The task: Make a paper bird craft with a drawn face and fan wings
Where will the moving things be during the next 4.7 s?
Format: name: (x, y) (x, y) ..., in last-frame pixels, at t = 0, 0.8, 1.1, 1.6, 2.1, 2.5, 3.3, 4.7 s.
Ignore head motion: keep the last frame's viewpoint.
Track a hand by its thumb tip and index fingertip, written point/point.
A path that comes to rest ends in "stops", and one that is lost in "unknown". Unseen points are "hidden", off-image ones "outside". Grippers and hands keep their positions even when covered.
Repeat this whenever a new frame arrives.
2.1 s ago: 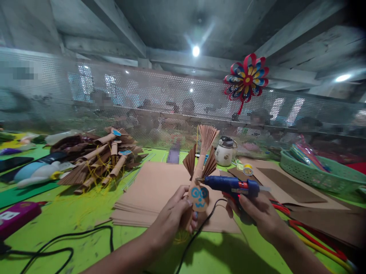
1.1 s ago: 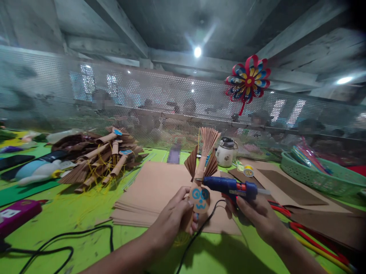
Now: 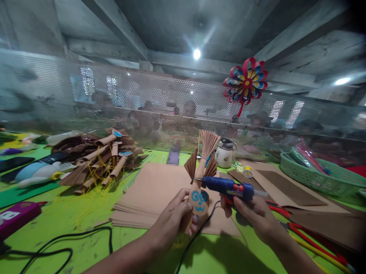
brown paper bird with fan wings: (200, 174) (200, 174) (200, 174) (199, 174) (199, 174) (200, 174) (184, 168) (187, 174)
blue hot glue gun: (231, 188) (236, 186) (232, 188) (232, 191) (235, 188) (236, 185) (255, 172) (199, 180)
paper cutout with blue drawn face: (200, 201) (199, 202) (199, 202) (199, 201) (199, 200) (199, 201) (187, 185) (192, 192)
left hand: (196, 202)/(199, 201) (195, 202)/(199, 201) (196, 202)/(199, 202) (196, 202)/(199, 202) (195, 205)/(199, 203) (195, 206)/(198, 202) (184, 190)/(186, 187) (189, 196)/(191, 191)
right hand: (233, 200)/(226, 210) (236, 197)/(227, 203) (232, 198)/(229, 212) (235, 200)/(230, 212) (239, 197)/(230, 206) (240, 194)/(228, 201) (253, 180)/(241, 177) (200, 195)/(200, 198)

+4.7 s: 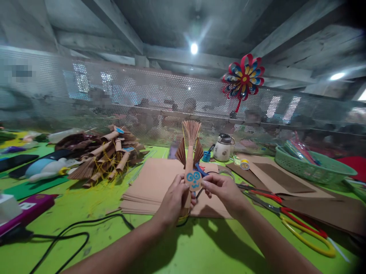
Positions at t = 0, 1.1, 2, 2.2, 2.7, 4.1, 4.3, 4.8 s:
brown paper bird with fan wings: (189, 164) (202, 169) stops
paper cutout with blue drawn face: (194, 180) (203, 169) stops
left hand: (191, 184)/(193, 180) (201, 190)/(200, 193) (201, 190)/(201, 194) stops
right hand: (201, 182)/(201, 185) (208, 174)/(210, 180) (207, 176)/(210, 184) (207, 175)/(211, 184) (207, 175)/(210, 183) (203, 187)/(198, 177) stops

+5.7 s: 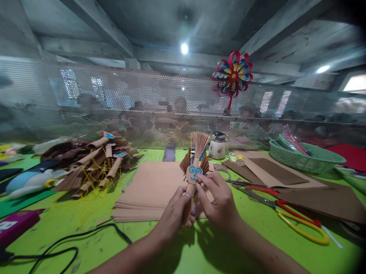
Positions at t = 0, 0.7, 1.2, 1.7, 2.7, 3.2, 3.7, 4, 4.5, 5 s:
brown paper bird with fan wings: (194, 174) (195, 173) (189, 171) (194, 174) (193, 175) (190, 171) (181, 170) (180, 170) (182, 172) (186, 172)
blue hot glue gun: hidden hidden (201, 177) (201, 177) (201, 177) (201, 177) (192, 167) (192, 165) (218, 179) (217, 178)
paper cutout with blue drawn face: (194, 174) (195, 175) (190, 171) (194, 174) (192, 173) (189, 168) hidden hidden hidden hidden
left hand: (192, 192)/(193, 198) (193, 191)/(194, 199) (189, 190)/(189, 195) (196, 192)/(194, 197) (194, 191)/(196, 193) (191, 186)/(189, 193) (181, 179)/(185, 182) (178, 179)/(185, 180) (179, 181)/(187, 183) (184, 183)/(191, 187)
right hand: (200, 187)/(196, 175) (198, 189)/(193, 182) (204, 179)/(204, 186) (211, 170)/(207, 172) (202, 179)/(204, 186) (207, 175)/(208, 182) (195, 162)/(196, 156) (192, 168)/(193, 163) (219, 188)/(213, 195) (217, 188)/(212, 197)

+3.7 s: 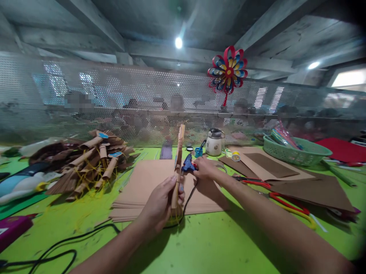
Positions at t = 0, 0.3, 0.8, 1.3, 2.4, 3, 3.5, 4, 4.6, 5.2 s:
brown paper bird with fan wings: (178, 168) (177, 168) (179, 170) (183, 170) (184, 173) stops
blue hot glue gun: (189, 165) (189, 163) (214, 175) stops
left hand: (179, 177)/(183, 180) (175, 178)/(182, 178) (177, 179)/(185, 181) (181, 181)/(188, 185) (184, 181)/(188, 187) (184, 182)/(188, 188) (184, 182)/(187, 189) (184, 182)/(188, 188) (183, 181)/(187, 187) (185, 183)/(188, 190)
right hand: (192, 160)/(193, 154) (189, 165)/(190, 161) (216, 184)/(210, 191) (214, 184)/(209, 193) (216, 182)/(214, 197) (216, 182)/(214, 196) (216, 182)/(215, 197) (216, 180)/(213, 195) (215, 181)/(210, 193) (216, 180)/(209, 188)

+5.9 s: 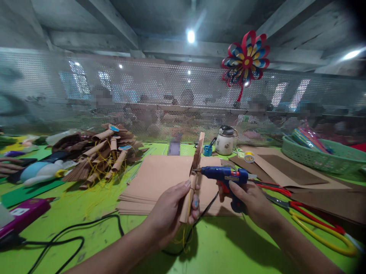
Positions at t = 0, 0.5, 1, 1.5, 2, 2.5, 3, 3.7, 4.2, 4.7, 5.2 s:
right hand: (228, 183)/(221, 194) (227, 188)/(221, 197) (227, 192)/(223, 197) (227, 189)/(220, 194) (226, 188)/(217, 193) (226, 188)/(219, 194) (230, 188)/(223, 193) (231, 183)/(223, 186) (231, 184)/(223, 190) (231, 184)/(222, 188) (230, 183)/(221, 187)

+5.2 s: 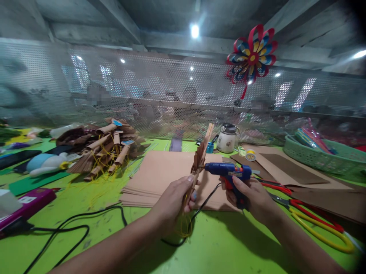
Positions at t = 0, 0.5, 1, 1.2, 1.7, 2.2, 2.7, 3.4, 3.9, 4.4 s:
brown paper bird with fan wings: (198, 167) (195, 167) (196, 166) (195, 165) (196, 166) (189, 161) (189, 158) (184, 159) (194, 162) (193, 162)
blue hot glue gun: (230, 171) (229, 173) (226, 176) (229, 174) (227, 174) (242, 164) (212, 171) (200, 162) (209, 171) (209, 171)
left hand: (197, 176)/(200, 185) (193, 176)/(198, 184) (195, 177)/(199, 184) (194, 176)/(198, 183) (196, 178)/(197, 186) (191, 172)/(192, 177) (195, 174)/(188, 174) (191, 172)/(189, 177) (197, 178)/(196, 182) (196, 176)/(197, 179)
right hand: (231, 178)/(223, 183) (229, 182)/(220, 186) (227, 184)/(218, 191) (230, 182)/(221, 188) (228, 182)/(220, 191) (241, 170)/(232, 173) (219, 179)/(212, 173) (201, 156)/(202, 152) (209, 160)/(207, 155) (208, 171)/(207, 163)

